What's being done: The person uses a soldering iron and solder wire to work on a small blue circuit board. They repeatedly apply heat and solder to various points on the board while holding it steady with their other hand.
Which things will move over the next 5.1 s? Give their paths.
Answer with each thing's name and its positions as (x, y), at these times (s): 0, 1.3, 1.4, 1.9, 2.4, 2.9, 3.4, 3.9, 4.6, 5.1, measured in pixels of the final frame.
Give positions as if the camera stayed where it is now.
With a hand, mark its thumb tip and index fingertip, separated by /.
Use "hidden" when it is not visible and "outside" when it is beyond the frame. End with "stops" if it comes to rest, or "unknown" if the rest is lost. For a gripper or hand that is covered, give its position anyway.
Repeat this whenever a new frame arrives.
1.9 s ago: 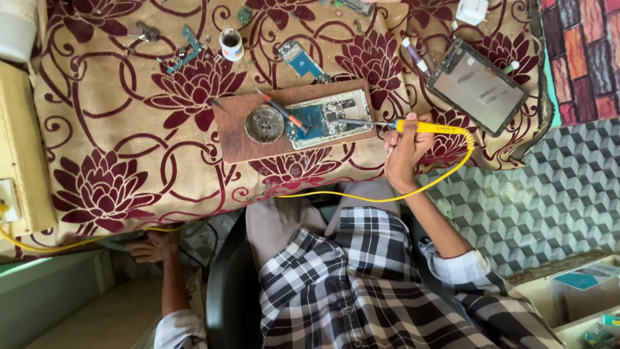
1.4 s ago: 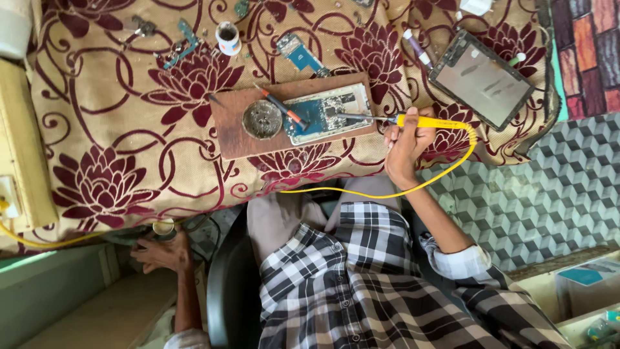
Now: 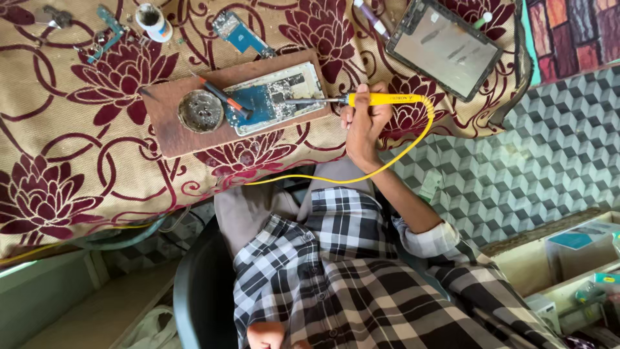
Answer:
yellow soldering iron: (363, 99) (364, 95) (366, 96) (360, 90) (359, 95) (358, 89) (360, 88) (357, 88) (366, 54) (353, 77)
orange and black screwdriver: (224, 96) (224, 96) (224, 96) (224, 96) (224, 96) (224, 96) (214, 91) (204, 85) (233, 113) (238, 127)
left hand: (292, 302)/(256, 276) (253, 281)/(233, 269) (213, 279)/(192, 270) (83, 245)/(60, 255) (52, 245)/(30, 254) (178, 188)/(190, 168) (210, 93)/(229, 72) (210, 82)/(215, 80) (237, 114)/(234, 93) (242, 118)/(246, 101)
right hand: (360, 87)/(362, 101) (363, 86)/(365, 99) (365, 85)/(367, 101) (358, 81)/(360, 94) (358, 84)/(361, 100) (356, 74)/(358, 89) (358, 78)/(357, 92) (356, 81)/(358, 93) (373, 50)/(362, 47) (354, 61)/(346, 76)

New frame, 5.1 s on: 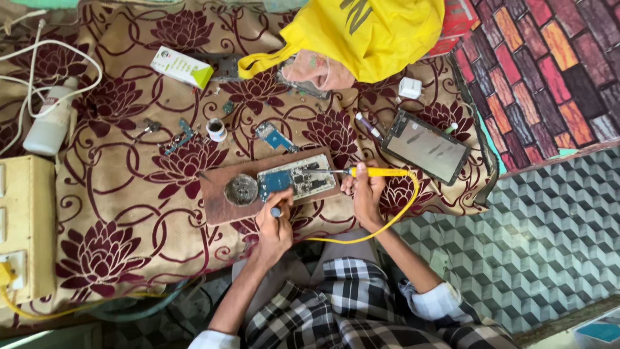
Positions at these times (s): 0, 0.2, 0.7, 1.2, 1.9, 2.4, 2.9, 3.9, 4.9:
yellow soldering iron: (361, 172) (360, 170) (358, 160) stops
left hand: (282, 202)/(287, 190) (279, 201)/(284, 193) (277, 203)/(283, 201) stops
right hand: (361, 161)/(356, 170) (360, 161)/(355, 170) (356, 154)/(356, 162) stops

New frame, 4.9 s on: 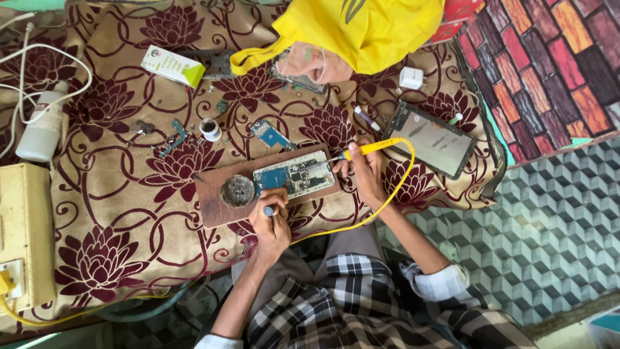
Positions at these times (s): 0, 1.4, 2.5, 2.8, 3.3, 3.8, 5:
yellow soldering iron: (356, 152) (367, 165) (364, 165) (362, 166) (363, 165) (360, 173) (359, 179)
right hand: (351, 147)/(349, 157) (368, 160)/(360, 166) (363, 159)/(353, 167) (361, 158)/(353, 167) (361, 162)/(353, 167) (356, 171)/(353, 172) (353, 174)/(351, 176)

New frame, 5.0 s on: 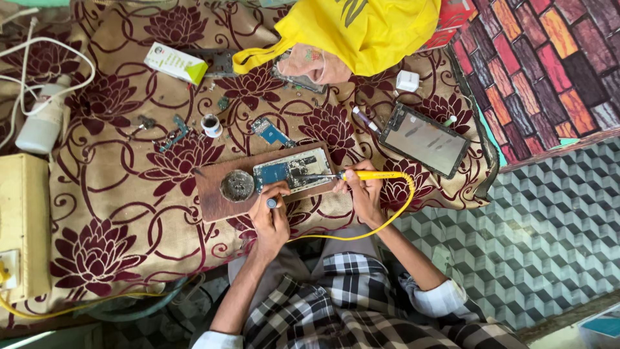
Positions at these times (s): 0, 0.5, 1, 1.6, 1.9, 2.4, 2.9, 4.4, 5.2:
yellow soldering iron: (355, 175) (353, 176) (360, 178) (355, 175) (358, 173) (360, 178) (359, 179) (350, 185) (340, 207)
orange and black screwdriver: (273, 201) (272, 200) (268, 202) (265, 199) (269, 201) (267, 199) (260, 185) (261, 192) (263, 195)
left hand: (273, 193)/(282, 190) (276, 193)/(283, 189) (270, 196)/(275, 188) (271, 193)/(277, 189) (271, 194)/(279, 190) (271, 190)/(279, 188) (262, 180)/(273, 178) (267, 188)/(272, 188) (267, 190)/(272, 190)
right hand: (349, 171)/(347, 172) (351, 173)/(351, 176) (357, 172)/(354, 176) (351, 169)/(348, 172) (354, 166)/(354, 174) (358, 169)/(359, 178) (355, 168)/(358, 175) (332, 179)/(345, 185) (325, 192)/(334, 201)

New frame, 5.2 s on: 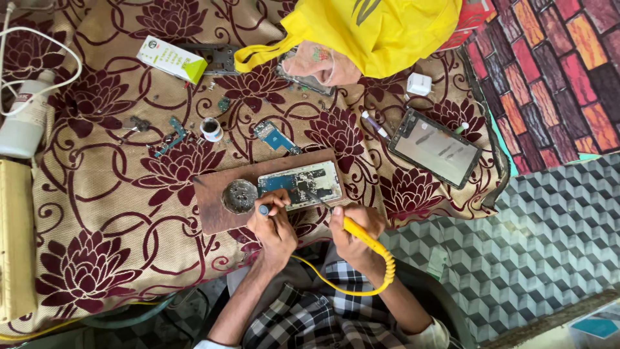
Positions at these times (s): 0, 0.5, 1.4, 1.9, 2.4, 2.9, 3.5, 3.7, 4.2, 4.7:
yellow soldering iron: (351, 226) (346, 238) (355, 220) (361, 231) (373, 211) (317, 207) (296, 196) (294, 197) (289, 195) (285, 198)
orange and black screwdriver: (267, 207) (264, 205) (270, 205) (272, 209) (271, 208) (174, 260) (168, 249) (171, 234) (182, 229) (185, 230)
left hand: (271, 202)/(277, 203) (272, 205)/(276, 202) (275, 201)/(280, 203) (275, 206)/(281, 207) (274, 202)/(281, 203) (175, 255)/(179, 252) (164, 255)/(170, 238) (160, 244)/(171, 227) (168, 240)/(183, 224) (179, 238)/(194, 224)
right hand: (335, 210)/(344, 219) (334, 225)/(341, 230) (343, 204)/(353, 223) (348, 215)/(356, 227) (369, 205)/(370, 205) (310, 211)/(312, 199) (288, 190)/(288, 193) (287, 193)/(289, 197) (280, 192)/(285, 194) (275, 194)/(281, 197)

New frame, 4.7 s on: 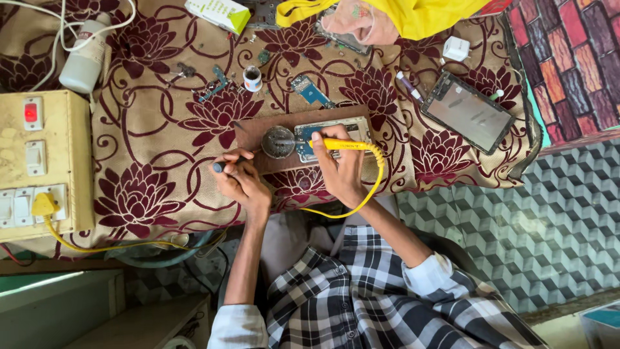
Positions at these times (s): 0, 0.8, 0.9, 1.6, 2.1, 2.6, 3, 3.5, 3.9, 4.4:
yellow soldering iron: (325, 143) (324, 142) (324, 143) (326, 145) (324, 147) (319, 144) (317, 145) (318, 142) (380, 138) (418, 143)
orange and black screwdriver: (230, 163) (229, 167) (230, 169) (230, 168) (231, 170) (234, 170) (230, 169) (232, 169) (227, 168) (311, 164)
left hand: (226, 167)/(237, 160) (225, 169)/(235, 164) (226, 170)/(236, 165) (227, 169)/(237, 164) (230, 171)/(239, 166) (231, 170)/(240, 164) (230, 170)/(236, 163) (233, 171)/(240, 166) (221, 173)/(230, 166) (317, 164)/(319, 157)
right hand: (316, 138)/(321, 143) (315, 135)/(320, 139) (314, 136)/(319, 141) (316, 136)/(320, 142) (317, 140)/(318, 145) (310, 137)/(314, 139) (307, 141)/(312, 138) (309, 139)/(312, 138) (386, 129)/(372, 145) (424, 137)/(409, 145)

